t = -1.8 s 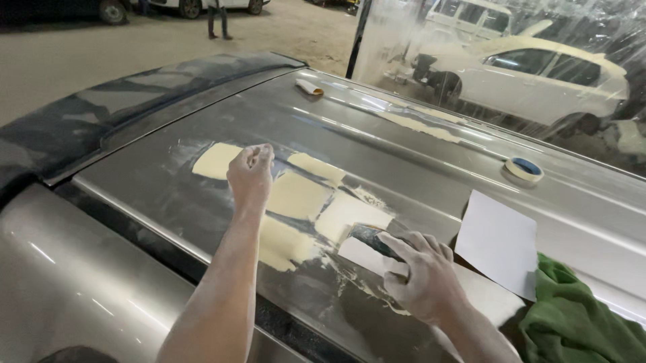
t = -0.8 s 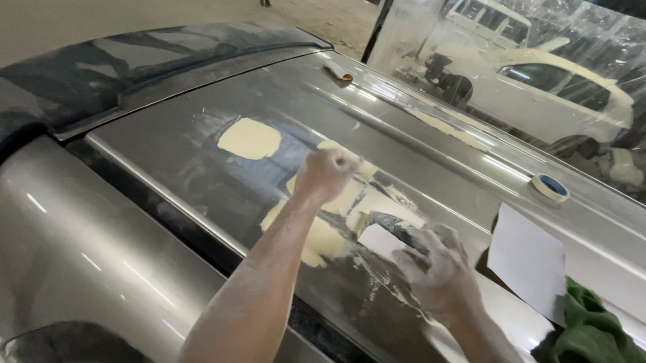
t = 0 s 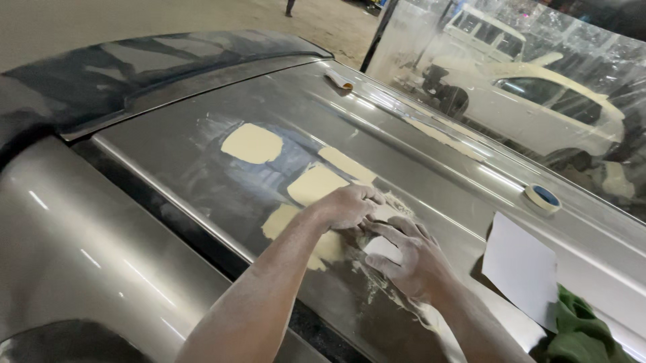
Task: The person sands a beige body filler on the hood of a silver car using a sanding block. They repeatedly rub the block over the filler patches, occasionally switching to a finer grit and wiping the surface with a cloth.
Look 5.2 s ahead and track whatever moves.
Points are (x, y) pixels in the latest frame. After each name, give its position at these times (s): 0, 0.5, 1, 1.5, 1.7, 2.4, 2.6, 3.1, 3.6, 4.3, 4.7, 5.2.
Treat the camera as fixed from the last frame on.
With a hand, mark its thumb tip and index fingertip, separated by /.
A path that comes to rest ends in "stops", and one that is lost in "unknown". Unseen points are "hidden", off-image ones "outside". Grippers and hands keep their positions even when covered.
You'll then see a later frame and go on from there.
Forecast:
dark sanding block wrapped in white sandpaper: (382, 240) (380, 245) (382, 242) (383, 235) (380, 243) (372, 227) (378, 199) (377, 189) (373, 196) (369, 201) (373, 216) (388, 235)
left hand: (371, 209)/(380, 202) (345, 161)/(345, 160) (351, 161)/(350, 163) (351, 157)/(348, 159) (351, 157)/(348, 158) (363, 152)/(358, 154) (361, 155)/(355, 157) (349, 151)/(345, 154) (355, 159)/(352, 161) (357, 159)/(353, 162) (360, 163)/(357, 167) (365, 164)/(361, 166)
right hand: (368, 262)/(373, 224) (379, 240)/(378, 233) (363, 259)/(380, 222) (370, 239)/(377, 224) (375, 238)/(375, 229) (364, 221)/(368, 212) (368, 202)/(380, 205) (370, 192)/(376, 188) (364, 197)/(372, 199) (358, 209)/(364, 208) (358, 229)/(364, 223) (377, 226)/(379, 224)

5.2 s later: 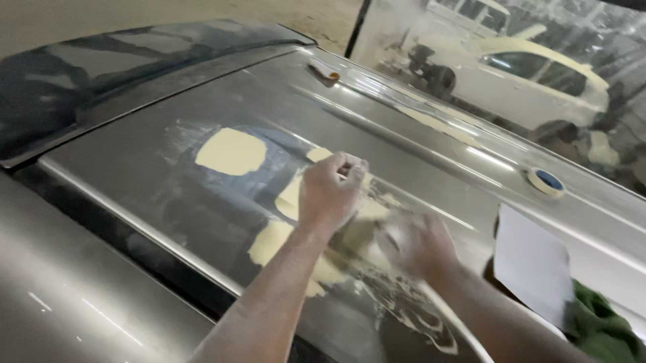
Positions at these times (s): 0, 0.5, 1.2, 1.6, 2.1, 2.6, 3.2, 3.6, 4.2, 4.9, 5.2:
dark sanding block wrapped in white sandpaper: (390, 238) (382, 214) (380, 204) (392, 238) (389, 235) (382, 216) (374, 206) (380, 210) (372, 208) (353, 201) (341, 197)
left hand: (361, 164)/(356, 165) (346, 157)/(343, 160) (351, 157)/(351, 160) (358, 159)/(357, 159) (368, 162)/(367, 164) (375, 174)/(375, 173) (372, 178)/(369, 177) (383, 190)/(378, 191) (376, 189)/(368, 184) (354, 185)/(345, 181) (339, 176)/(339, 176)
right hand: (377, 229)/(379, 226) (362, 212)/(378, 200) (374, 210)/(377, 204) (379, 222)/(384, 215) (376, 223)/(380, 221) (380, 227)/(384, 226) (378, 211)/(377, 197) (374, 219)/(375, 203) (367, 215)/(370, 199) (358, 199)/(362, 197) (347, 196)/(357, 196)

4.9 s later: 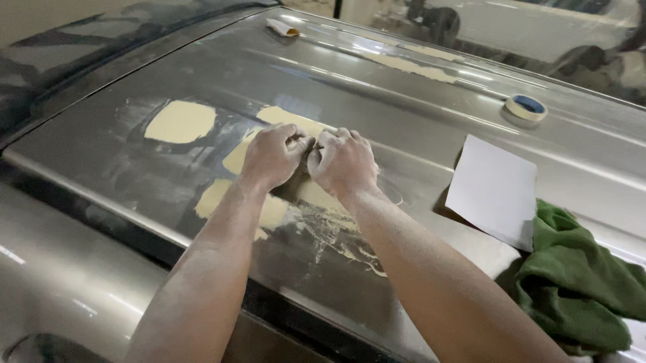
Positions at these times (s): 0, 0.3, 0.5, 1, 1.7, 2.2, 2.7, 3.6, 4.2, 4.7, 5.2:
dark sanding block wrapped in white sandpaper: (314, 154) (300, 151) (299, 151) (316, 155) (332, 164) (336, 163) (334, 157) (330, 156) (340, 194) (341, 195) (341, 189)
left hand: (310, 137)/(304, 135) (293, 130)/(295, 131) (295, 134)/(299, 131) (314, 172)/(322, 136) (337, 142)/(344, 141) (340, 131)/(344, 136) (340, 133)/(335, 144) (335, 134)/(333, 139) (335, 166)/(336, 170) (333, 172)/(329, 177) (333, 164)/(329, 170)
right hand: (317, 151)/(325, 150) (306, 150)/(319, 149) (303, 140)/(313, 143) (326, 128)/(332, 136) (340, 147)/(336, 141) (341, 154)/(339, 147) (339, 146)/(342, 148) (334, 152)/(337, 146) (347, 180)/(345, 174) (349, 186)/(347, 175) (347, 179)/(344, 167)

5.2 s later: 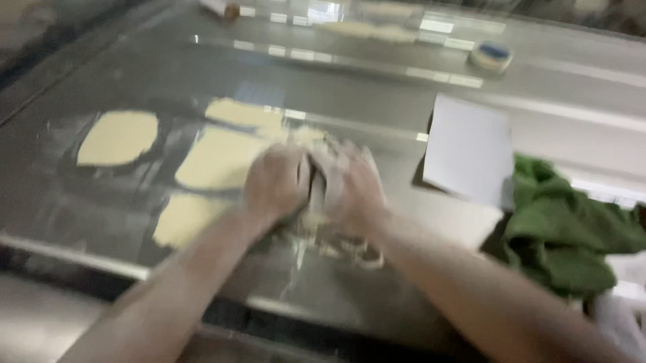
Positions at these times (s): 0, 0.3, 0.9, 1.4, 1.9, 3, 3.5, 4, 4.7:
dark sanding block wrapped in white sandpaper: (315, 182) (306, 164) (311, 181) (314, 163) (314, 154) (316, 188) (303, 192) (306, 202) (376, 135)
left hand: (301, 156)/(298, 162) (299, 142)/(294, 156) (300, 159)/(298, 162) (307, 143)/(303, 150) (307, 132)/(305, 145) (316, 159)/(310, 170) (305, 163)/(297, 171) (304, 177)/(301, 183) (352, 203)/(313, 160)
right hand: (318, 170)/(313, 158) (312, 155)/(311, 144) (317, 172)/(316, 164) (319, 157)/(319, 150) (318, 142)/(319, 143) (324, 175)/(321, 161) (316, 182)/(315, 175) (316, 192)/(312, 187) (394, 119)/(383, 125)

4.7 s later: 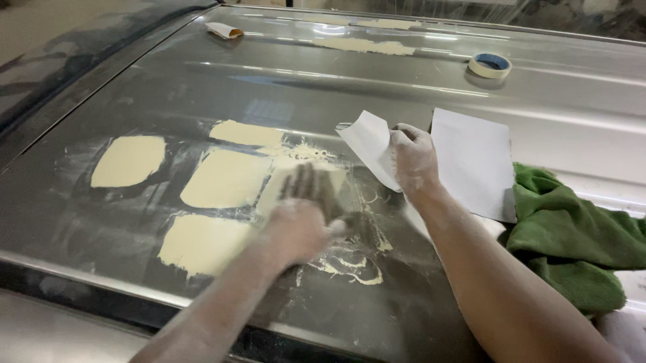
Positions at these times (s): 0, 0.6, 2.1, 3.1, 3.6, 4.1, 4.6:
dark sanding block wrapped in white sandpaper: (376, 149) (372, 150) (330, 186) (335, 189) (331, 201) (335, 197) (345, 191)
left hand: (352, 217)/(314, 176) (313, 185)/(291, 156) (260, 157)/(254, 148) (255, 145)/(252, 143) (257, 146)/(254, 145) (302, 178)/(300, 175) (311, 179)/(309, 175)
right hand: (392, 133)/(383, 140) (387, 135)/(377, 142) (325, 169)/(336, 163) (343, 191)/(333, 174) (338, 224)/(321, 181) (344, 224)/(332, 174) (362, 214)/(345, 172)

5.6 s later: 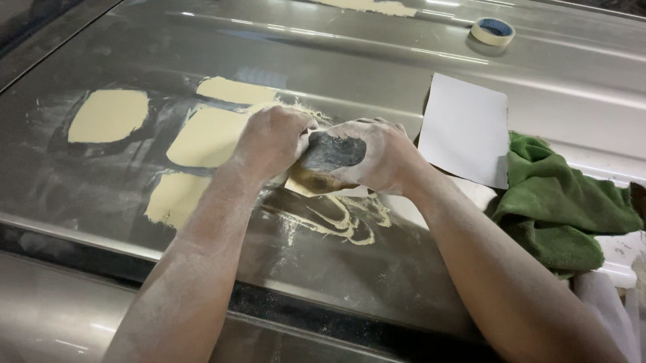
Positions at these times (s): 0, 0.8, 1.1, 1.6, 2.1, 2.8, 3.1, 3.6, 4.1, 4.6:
dark sanding block wrapped in white sandpaper: (331, 157) (318, 163) (318, 163) (318, 157) (319, 149) (302, 143) (310, 146) (291, 164) (284, 155) (287, 133)
left hand: (307, 137)/(307, 133) (301, 127)/(310, 127) (300, 130)/(311, 135) (294, 132)/(304, 131) (303, 121)/(303, 119) (311, 168)/(312, 128) (255, 92)/(253, 87) (261, 96)/(257, 87) (265, 101)/(264, 95) (291, 88)/(307, 98)
right hand: (339, 181)/(331, 135) (324, 190)/(318, 146) (325, 185)/(318, 146) (320, 175)/(320, 133) (325, 177)/(324, 137) (311, 137)/(311, 126) (312, 132)/(311, 137) (294, 151)/(297, 153) (281, 137)/(287, 143) (287, 131)/(290, 110)

